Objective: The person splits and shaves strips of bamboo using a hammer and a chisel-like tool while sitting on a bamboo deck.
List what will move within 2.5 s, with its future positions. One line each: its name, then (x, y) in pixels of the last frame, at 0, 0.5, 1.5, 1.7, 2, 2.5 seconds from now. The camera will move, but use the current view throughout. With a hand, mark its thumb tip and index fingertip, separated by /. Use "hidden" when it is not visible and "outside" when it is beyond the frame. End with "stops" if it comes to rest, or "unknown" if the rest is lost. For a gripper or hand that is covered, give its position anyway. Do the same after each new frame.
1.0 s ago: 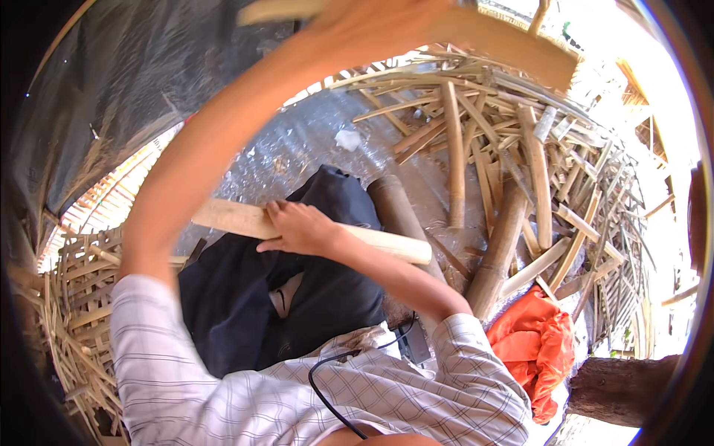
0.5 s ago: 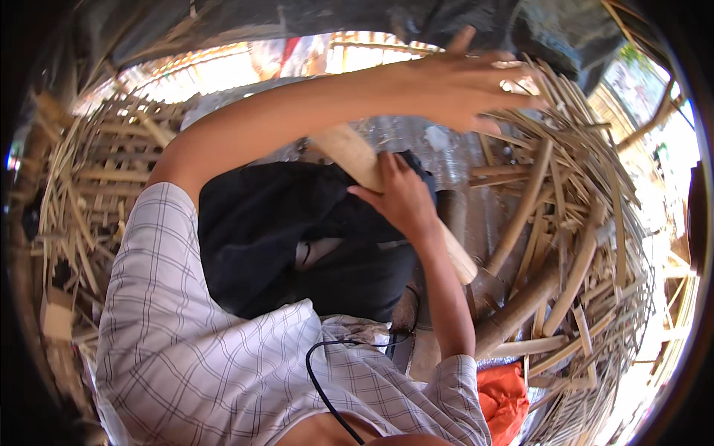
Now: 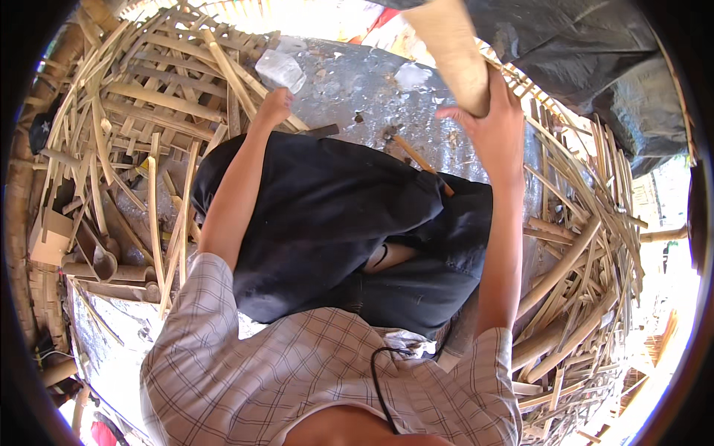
wide pale split bamboo piece: (452, 47) (431, 48) (459, 79) (460, 80) (456, 80) (454, 80)
left hand: (293, 97)/(293, 89) (311, 138)/(318, 129) (313, 133)/(314, 129) (314, 134)/(316, 127) (323, 138)/(331, 124) (326, 140)/(336, 122)
right hand: (442, 105)/(482, 66) (388, 73)/(416, 48) (394, 119)/(417, 83) (395, 119)/(418, 82) (392, 119)/(414, 83) (389, 120)/(412, 83)

